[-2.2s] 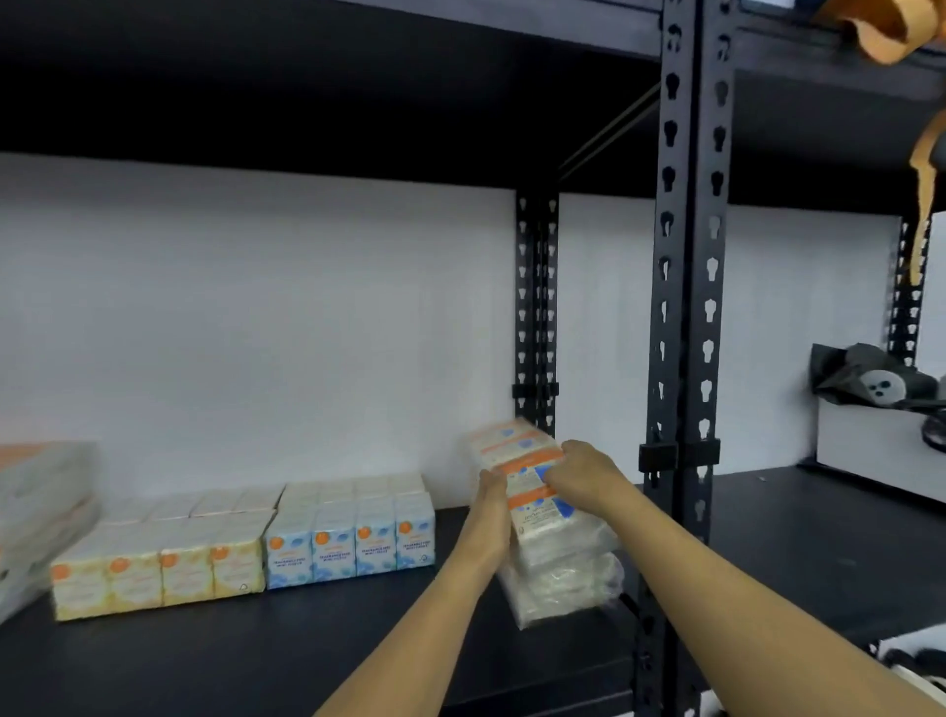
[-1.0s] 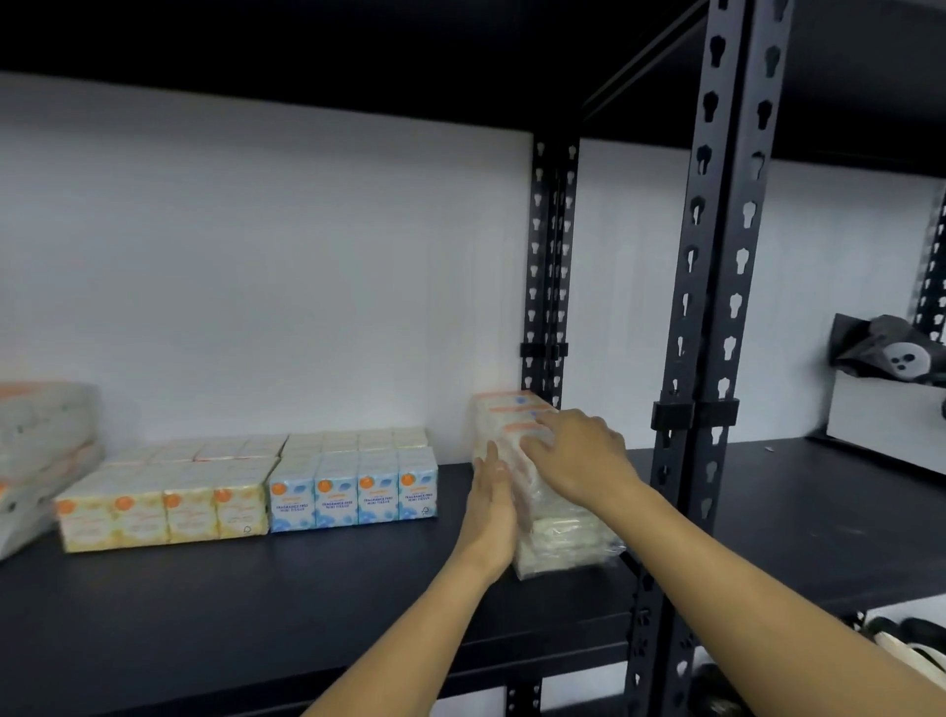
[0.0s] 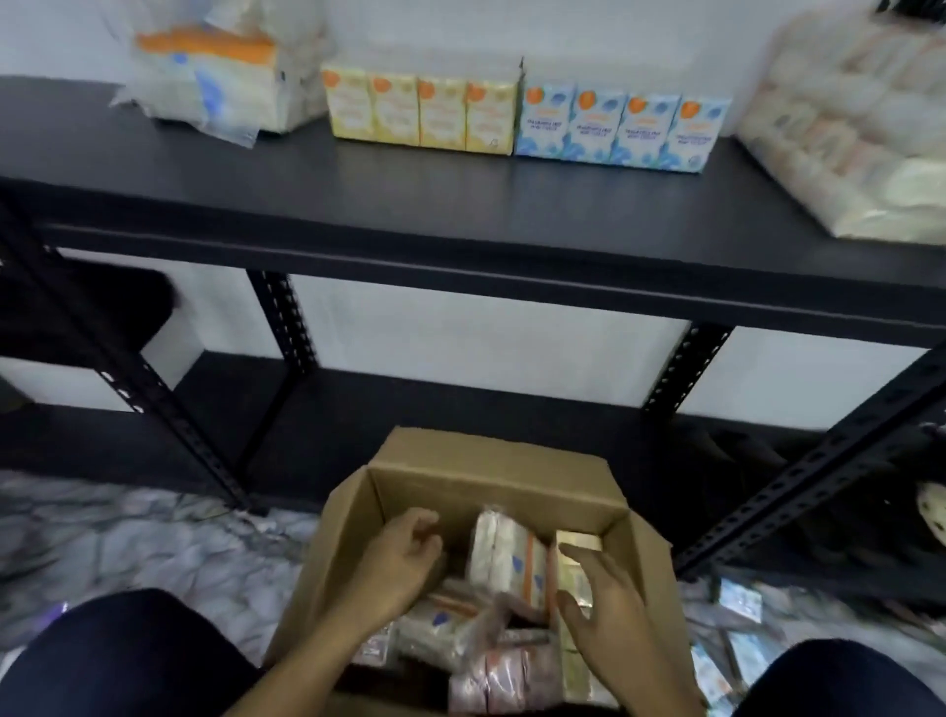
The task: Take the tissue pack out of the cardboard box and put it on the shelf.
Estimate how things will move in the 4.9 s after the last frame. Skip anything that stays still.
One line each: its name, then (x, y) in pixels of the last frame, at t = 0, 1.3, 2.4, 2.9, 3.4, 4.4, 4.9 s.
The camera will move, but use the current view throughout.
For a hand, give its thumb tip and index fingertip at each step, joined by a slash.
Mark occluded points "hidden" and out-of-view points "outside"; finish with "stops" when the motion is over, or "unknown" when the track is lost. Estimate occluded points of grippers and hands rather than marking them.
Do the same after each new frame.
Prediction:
long orange and white tissue pack: (508, 562) (510, 552) (411, 481) (347, 279) (387, 201) (419, 205) (430, 191)
yellow tissue multipack: (579, 591) (570, 587) (663, 464) (681, 156) (642, 129) (636, 116) (722, 44)
left hand: (440, 535)/(453, 516) (521, 572)/(485, 535) (400, 389)/(364, 319) outside outside outside/(380, 51) outside
right hand: (558, 594)/(554, 549) (547, 679)/(586, 610) (759, 421)/(706, 406) (843, 48)/(746, 71) (728, 62)/(678, 79) (644, 138)/(625, 75) (573, 32)/outside

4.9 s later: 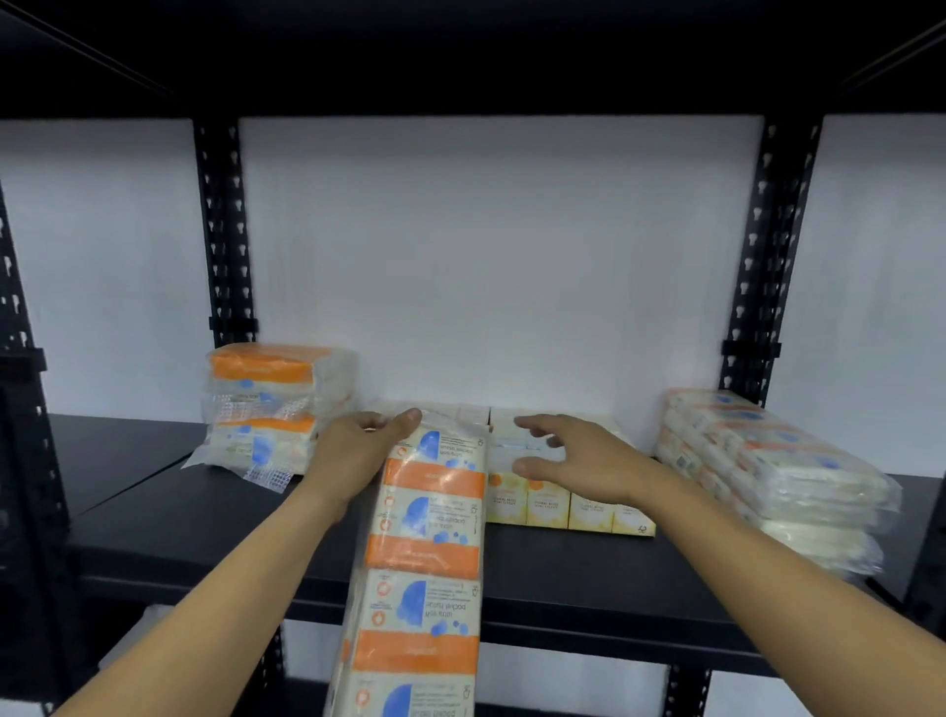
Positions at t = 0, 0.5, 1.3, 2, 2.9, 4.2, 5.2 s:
long orange and white tissue pack: (418, 577) (489, 574) (693, 345) (757, 361) (760, 401) (788, 408) (788, 408)
left hand: (418, 411)/(411, 430) (501, 394)/(486, 409) (652, 386)/(634, 386) (725, 360)/(725, 356) (716, 400)/(709, 378) outside outside
right hand: (512, 463)/(512, 413) (506, 471)/(511, 410) (792, 344)/(834, 377) (795, 426)/(925, 376) (773, 420)/(794, 382) outside outside

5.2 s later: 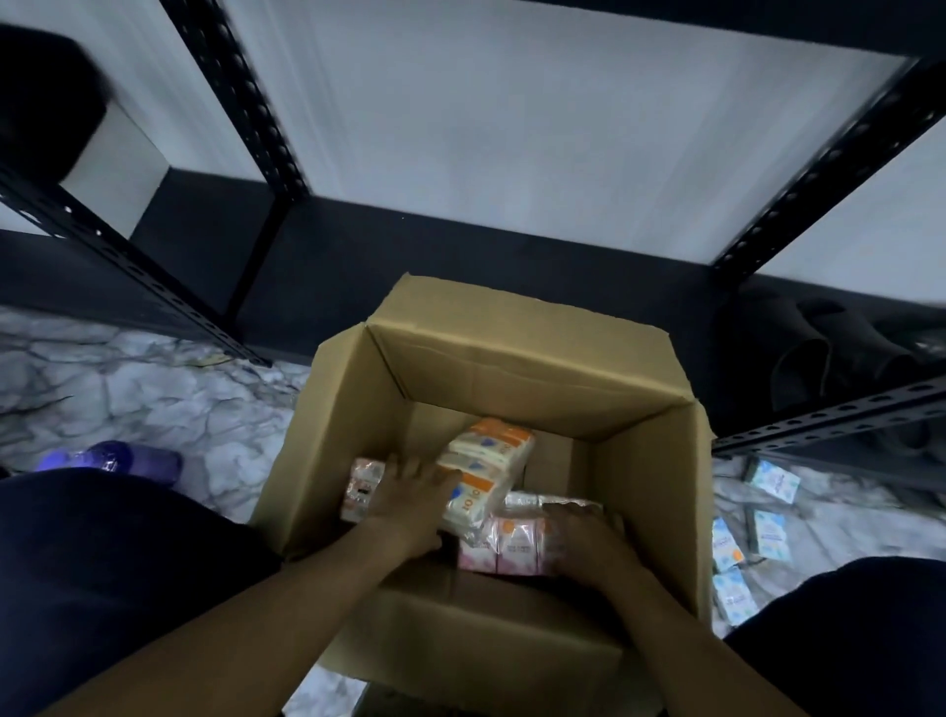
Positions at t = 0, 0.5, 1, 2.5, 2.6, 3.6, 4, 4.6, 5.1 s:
pink tissue multipack: (365, 491) (380, 497) (398, 505) hidden hidden outside outside outside outside
pink tissue multipack: (517, 545) (529, 555) (557, 546) hidden hidden hidden outside outside outside
left hand: (439, 535)/(455, 465) (418, 517)/(412, 458) (410, 501)/(395, 451) unknown
right hand: (542, 550)/(541, 511) (550, 546)/(545, 526) (574, 512)/(567, 508) unknown

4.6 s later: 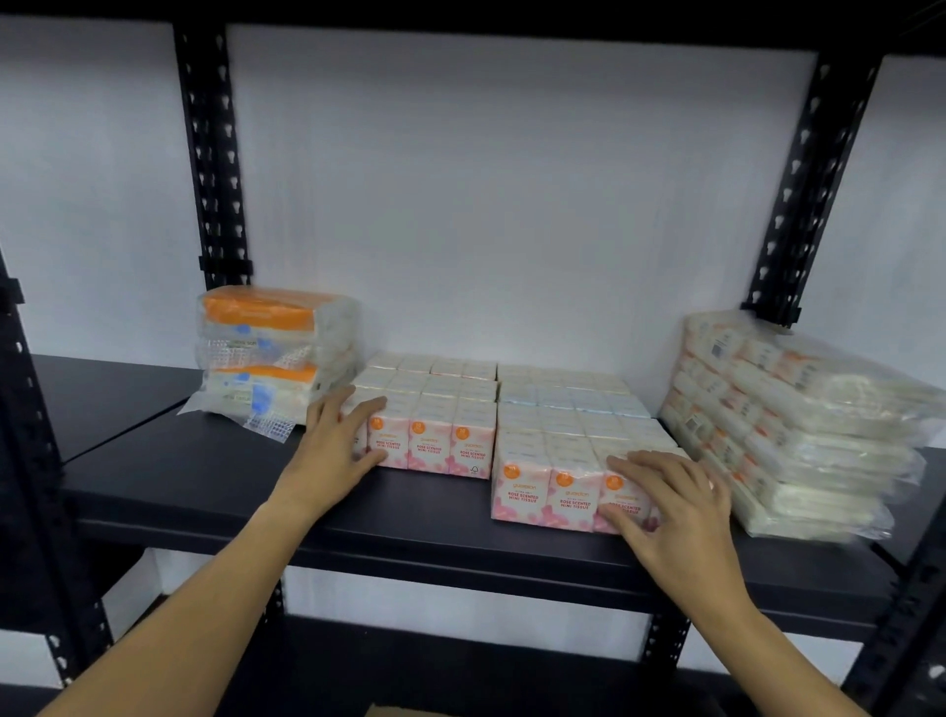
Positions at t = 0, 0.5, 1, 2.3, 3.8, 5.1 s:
pink tissue multipack: (414, 436) (413, 416) stops
short orange and white tissue pack: outside outside outside outside outside (54, 438)
blue tissue multipack: hidden hidden hidden hidden outside (358, 478)
left hand: (383, 450)/(379, 397) (387, 456)/(372, 391) outside/(423, 684) outside outside (31, 303)/(37, 328)
right hand: (607, 506)/(611, 466) (590, 525)/(598, 470) outside outside outside (396, 443)/(410, 404)

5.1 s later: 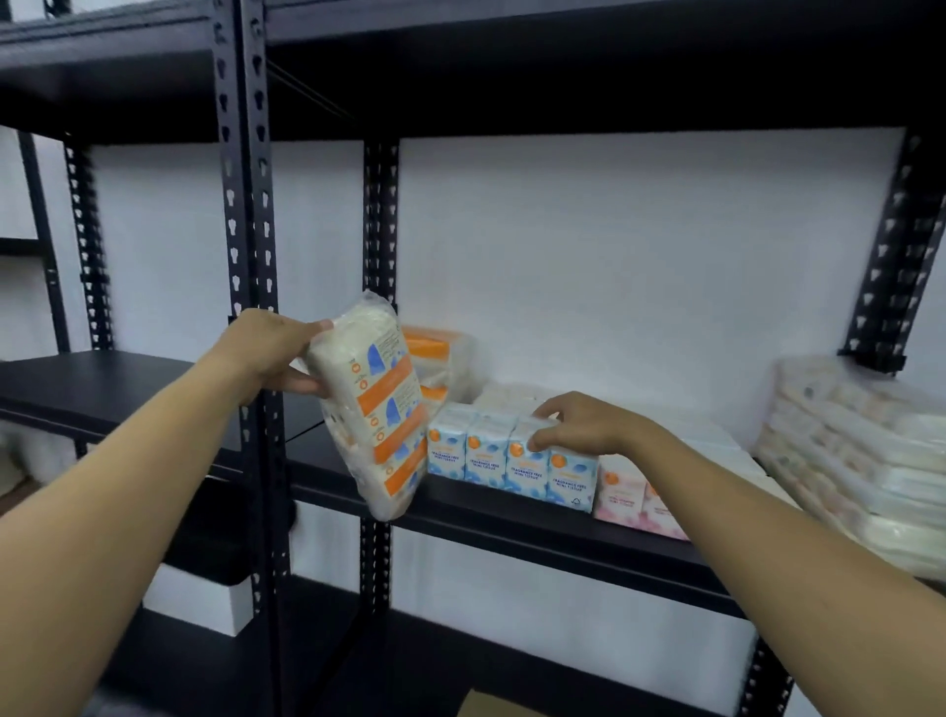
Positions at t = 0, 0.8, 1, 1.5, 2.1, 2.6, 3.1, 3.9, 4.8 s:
short orange and white tissue pack: (372, 407) (405, 401) (409, 401) (408, 400) (529, 303) (714, 287) (817, 336) (926, 353) (908, 358)
left hand: (332, 334)/(326, 349) (371, 285)/(393, 299) (385, 279)/(407, 305) (426, 317)/(403, 297) (514, 179)/(505, 168) (630, 238)/(614, 234) (741, 318)/(687, 297) (878, 348)/(881, 358) (929, 392)/(869, 358)
right hand: (527, 443)/(533, 418) (523, 471)/(515, 431) (524, 467)/(515, 430) (520, 472)/(516, 427) (579, 335)/(576, 339) (801, 344)/(776, 381) (887, 315)/(892, 320) (932, 319)/(911, 323) (872, 334)/(909, 343)

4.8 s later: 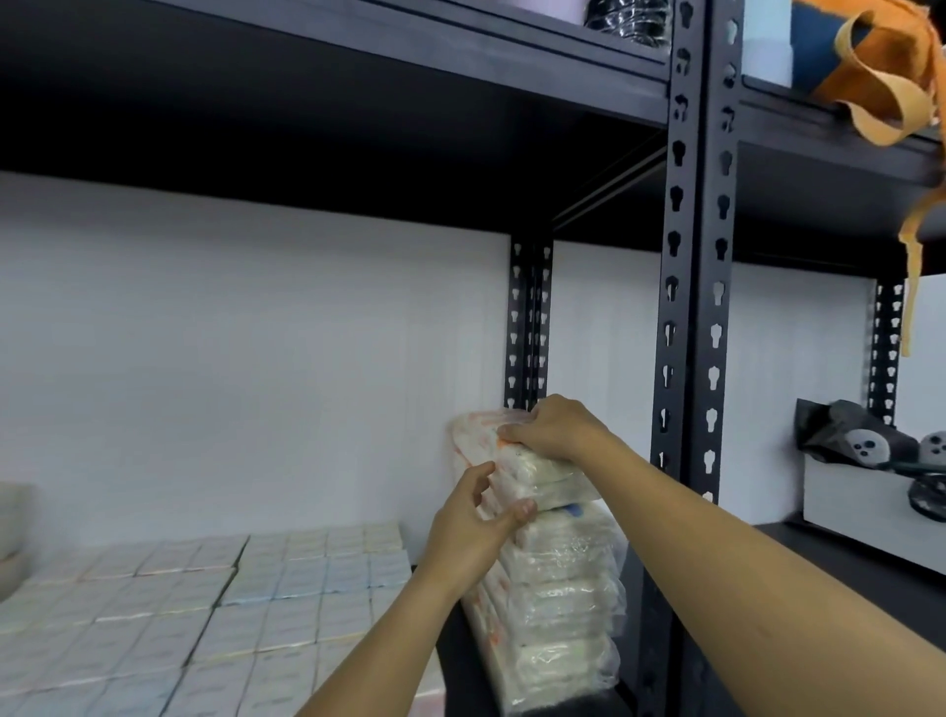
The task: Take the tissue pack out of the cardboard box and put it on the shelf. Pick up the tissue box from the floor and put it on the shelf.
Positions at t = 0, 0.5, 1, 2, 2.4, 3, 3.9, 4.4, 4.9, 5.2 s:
left hand: (537, 498)/(497, 458) (521, 507)/(485, 464) (585, 696)/(588, 669) outside outside outside outside outside outside outside
right hand: (497, 431)/(529, 434) (506, 431)/(521, 412) (626, 614)/(613, 567) outside outside outside outside outside outside outside

